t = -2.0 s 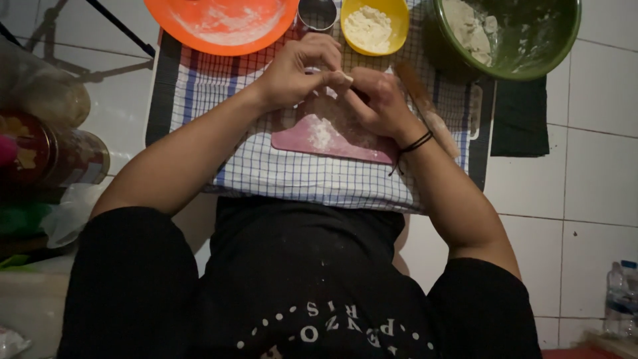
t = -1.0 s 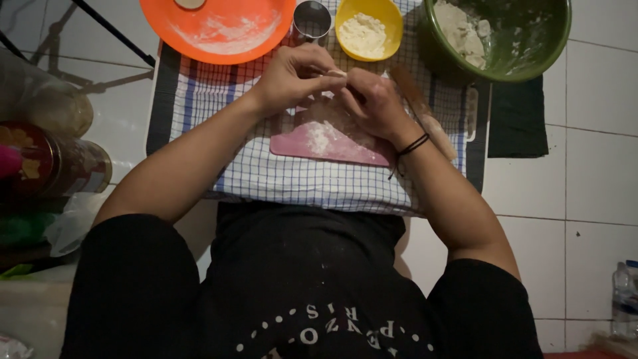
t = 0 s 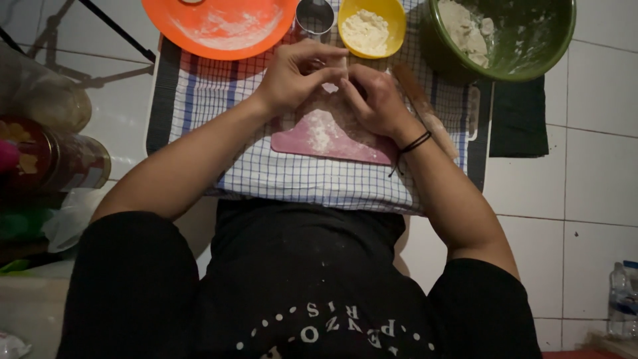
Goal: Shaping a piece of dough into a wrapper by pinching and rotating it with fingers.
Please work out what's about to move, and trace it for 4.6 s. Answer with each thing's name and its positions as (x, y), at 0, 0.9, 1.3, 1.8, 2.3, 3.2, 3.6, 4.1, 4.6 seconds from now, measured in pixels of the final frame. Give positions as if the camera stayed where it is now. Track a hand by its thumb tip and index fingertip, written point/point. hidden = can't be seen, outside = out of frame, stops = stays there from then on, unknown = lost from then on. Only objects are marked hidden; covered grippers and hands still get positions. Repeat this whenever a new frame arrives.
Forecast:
small round dough wrapper: (341, 67) (340, 67) (343, 71) (339, 79) (338, 73) (338, 74) (339, 77) (347, 71) (344, 78)
left hand: (340, 76)/(347, 54) (331, 52)/(341, 44) (335, 65)/(337, 61) (347, 88)/(339, 83) (345, 85)/(343, 74) (342, 81)/(339, 74) (343, 85)/(340, 77) (340, 74)/(344, 62) (342, 78)/(337, 77)
right hand: (344, 85)/(344, 86) (347, 77)/(344, 81) (341, 86)/(341, 79) (337, 99)/(345, 94) (346, 90)/(348, 88) (342, 90)/(348, 93) (339, 96)/(343, 97) (347, 88)/(349, 91) (345, 89)/(347, 90)

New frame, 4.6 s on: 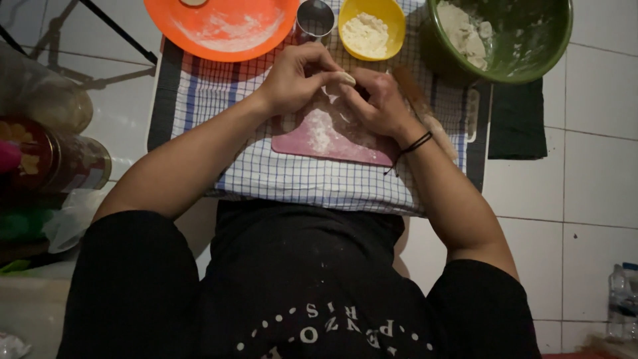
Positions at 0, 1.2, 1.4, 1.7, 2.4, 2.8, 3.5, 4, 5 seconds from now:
left hand: (342, 79)/(337, 79) (342, 84)/(342, 68) (345, 85)/(343, 75) (341, 76)/(342, 74) (343, 82)/(335, 83) (343, 85)/(346, 62) (340, 76)/(339, 74) (341, 77)/(344, 70) (341, 68)/(342, 66)

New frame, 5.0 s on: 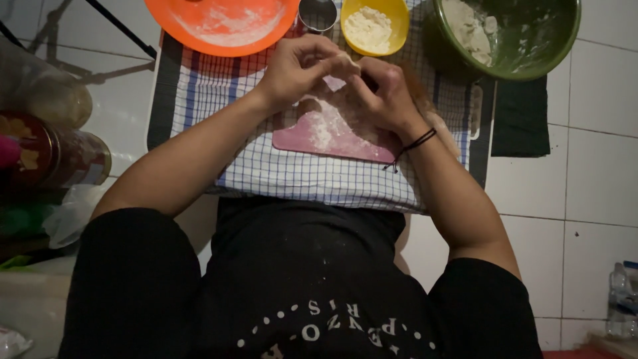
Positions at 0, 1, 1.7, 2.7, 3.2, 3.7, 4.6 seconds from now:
small round dough wrapper: (346, 66) (352, 64) (339, 58) (343, 74) (343, 72) (340, 72) (343, 80)
right hand: (349, 80)/(352, 80) (351, 76)/(349, 66) (343, 89)/(348, 85) (345, 94)/(348, 92) (346, 90)/(344, 81) (350, 83)/(349, 76) (365, 46)/(359, 36)

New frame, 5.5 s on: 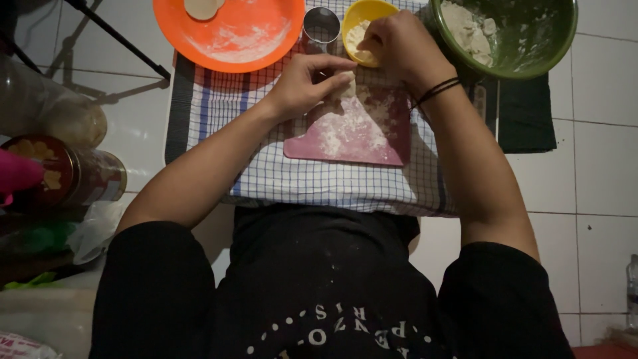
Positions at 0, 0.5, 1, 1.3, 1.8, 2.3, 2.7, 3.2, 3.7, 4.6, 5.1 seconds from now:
small round dough wrapper: (345, 86) (347, 78) (349, 78) (354, 79) (358, 70) (360, 70) (351, 66) (354, 68) (355, 65) (341, 78) (341, 76)
left hand: (347, 80)/(355, 67) (343, 84)/(351, 57) (347, 88)/(349, 68) (350, 92)/(353, 79) (353, 82)/(356, 61) (356, 84)/(359, 59) (352, 82)/(353, 58) (353, 70)/(358, 46) (345, 76)/(350, 56) (343, 78)/(346, 68) (346, 80)/(345, 60)
right hand: (367, 46)/(370, 43) (370, 37)/(374, 36) (357, 84)/(352, 84) (353, 86)/(349, 98) (353, 70)/(350, 91) (347, 72)/(351, 88) (350, 60)/(356, 87) (350, 77)/(345, 84) (353, 67)/(348, 78) (344, 84)/(342, 82) (340, 91)/(340, 91)

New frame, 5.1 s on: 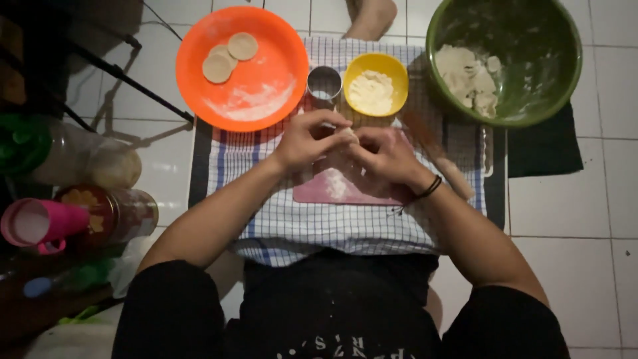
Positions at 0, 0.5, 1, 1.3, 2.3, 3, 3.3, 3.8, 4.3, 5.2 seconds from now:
small round dough wrapper: (347, 137) (346, 139) (351, 123) (351, 124) (352, 134) (348, 133) (352, 132) (351, 136) (352, 134) (352, 140)
left hand: (351, 141)/(349, 124) (348, 125)/(345, 126) (350, 125)/(343, 118) (351, 130)/(350, 118) (350, 129)/(349, 128) (347, 123)/(349, 118) (350, 125)/(350, 116) (349, 124)/(350, 120) (351, 124)/(349, 121) (351, 135)/(349, 133)
right hand: (347, 149)/(347, 149) (341, 153)/(349, 158) (358, 127)/(350, 130) (357, 132)/(354, 140) (346, 145)/(362, 161) (342, 143)/(359, 158) (343, 143)/(359, 158) (342, 145)/(359, 156) (345, 145)/(356, 159) (343, 152)/(358, 159)

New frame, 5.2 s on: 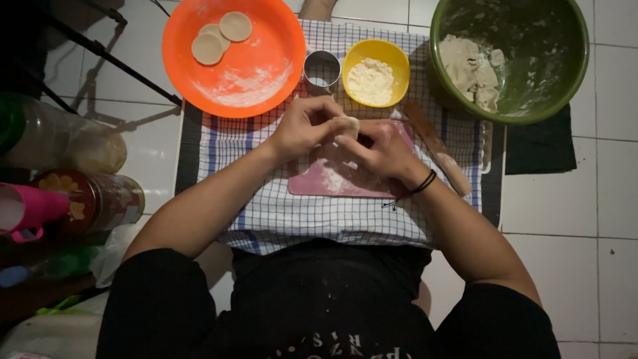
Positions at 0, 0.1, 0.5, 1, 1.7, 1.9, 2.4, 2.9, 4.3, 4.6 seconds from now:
left hand: (348, 122)/(346, 119) (351, 119)/(350, 118) (352, 124)/(350, 124) (349, 128)/(341, 140) (352, 134)/(341, 149) (352, 136)/(340, 152) (350, 138)/(341, 152) (347, 132)/(341, 151) (348, 118)/(353, 122) (344, 115)/(347, 118)
right hand: (339, 140)/(354, 148) (341, 137)/(354, 150) (340, 139)/(353, 150) (343, 138)/(358, 152) (345, 143)/(351, 146) (345, 144)/(349, 146) (345, 142)/(351, 149) (342, 139)/(350, 149) (348, 130)/(364, 152) (341, 141)/(363, 150)

